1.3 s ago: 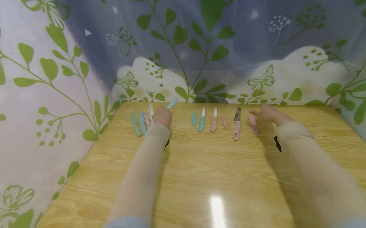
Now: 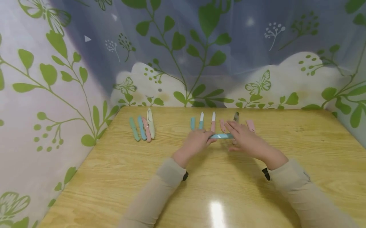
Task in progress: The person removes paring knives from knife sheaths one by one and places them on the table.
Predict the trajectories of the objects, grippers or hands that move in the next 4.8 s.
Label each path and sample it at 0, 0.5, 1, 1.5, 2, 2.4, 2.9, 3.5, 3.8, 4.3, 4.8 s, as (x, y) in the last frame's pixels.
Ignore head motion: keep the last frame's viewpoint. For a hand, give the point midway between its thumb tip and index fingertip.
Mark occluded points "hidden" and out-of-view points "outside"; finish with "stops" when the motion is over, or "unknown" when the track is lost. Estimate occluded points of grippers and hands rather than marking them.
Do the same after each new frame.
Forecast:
right hand: (224, 134) (222, 141) (223, 141) stops

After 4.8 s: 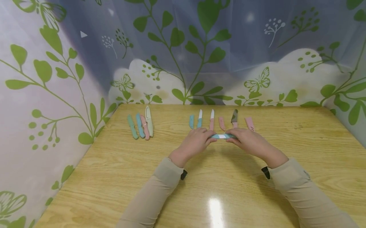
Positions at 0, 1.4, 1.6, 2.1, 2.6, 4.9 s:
blue-handled paring knife with white blade: (215, 136) (215, 136) (215, 136) (215, 136) (214, 135) (261, 114)
left hand: (215, 137) (213, 137) (213, 137) (213, 137) (212, 136) (261, 127)

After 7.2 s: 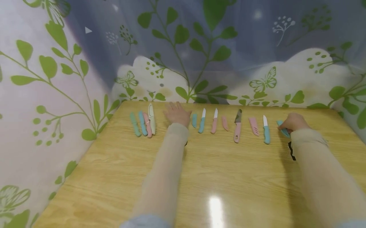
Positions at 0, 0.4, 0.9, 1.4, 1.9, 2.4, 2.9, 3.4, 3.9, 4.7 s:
cream-handled knife with gray blade: (152, 123) hidden hidden hidden hidden (157, 116) (187, 120) (208, 134) (213, 141) (215, 144)
cream knife sheath: (151, 112) (151, 112) (151, 112) (154, 110) (155, 110) (165, 108) (202, 112) (224, 130) (223, 139) (226, 143)
left hand: (184, 107) (163, 113) (158, 118) (161, 121) (158, 120) (162, 119) (186, 121) (206, 134) (212, 141) (216, 143)
right hand: (276, 128) (276, 129) (276, 129) (276, 129) (277, 129) (275, 113) (247, 117) (229, 128) (220, 140) (220, 143)

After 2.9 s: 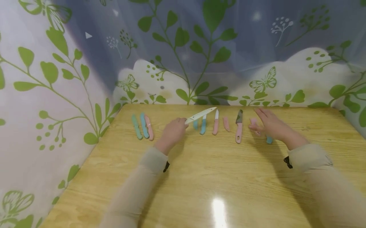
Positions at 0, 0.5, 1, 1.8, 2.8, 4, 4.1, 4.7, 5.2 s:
cream-handled knife with gray blade: (188, 122) (209, 135) (214, 142) (217, 145) stops
cream knife sheath: (203, 113) (225, 131) (224, 140) (227, 144) stops
left hand: (187, 123) (207, 135) (214, 142) (217, 144) stops
right hand: (248, 117) (230, 128) (221, 141) (222, 144) stops

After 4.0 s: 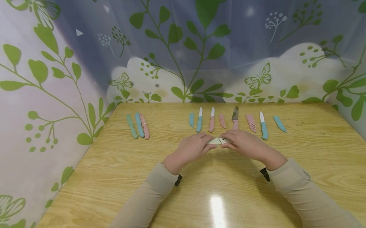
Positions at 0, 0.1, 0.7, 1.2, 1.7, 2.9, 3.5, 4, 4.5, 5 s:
cream-handled knife with gray blade: (213, 142) (213, 142) (213, 142) (213, 141) (213, 141) (211, 139) (211, 139) (210, 139) (210, 138) (208, 136)
cream knife sheath: (223, 141) (223, 141) (223, 141) (224, 140) (225, 140) (230, 137) (231, 137) (231, 137) (232, 136) (238, 133)
left hand: (214, 141) (214, 141) (214, 142) (213, 141) (212, 141) (210, 140) (209, 139) (208, 139) (207, 139) (205, 137)
right hand: (219, 141) (219, 141) (219, 141) (219, 141) (220, 140) (223, 137) (224, 136) (225, 136) (226, 136) (231, 132)

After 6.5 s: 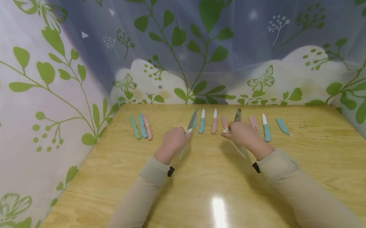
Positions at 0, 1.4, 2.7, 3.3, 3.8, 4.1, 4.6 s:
cream-handled knife with gray blade: (188, 132) (187, 148) stops
cream knife sheath: (238, 146) (202, 152) stops
pink paring knife in pink sheath: (148, 127) (148, 127) hidden hidden (146, 120) (148, 118) (152, 118)
left hand: (188, 137) (187, 148) (166, 116) (157, 117) (150, 123) (150, 122) (155, 121)
right hand: (223, 135) (200, 142) stops

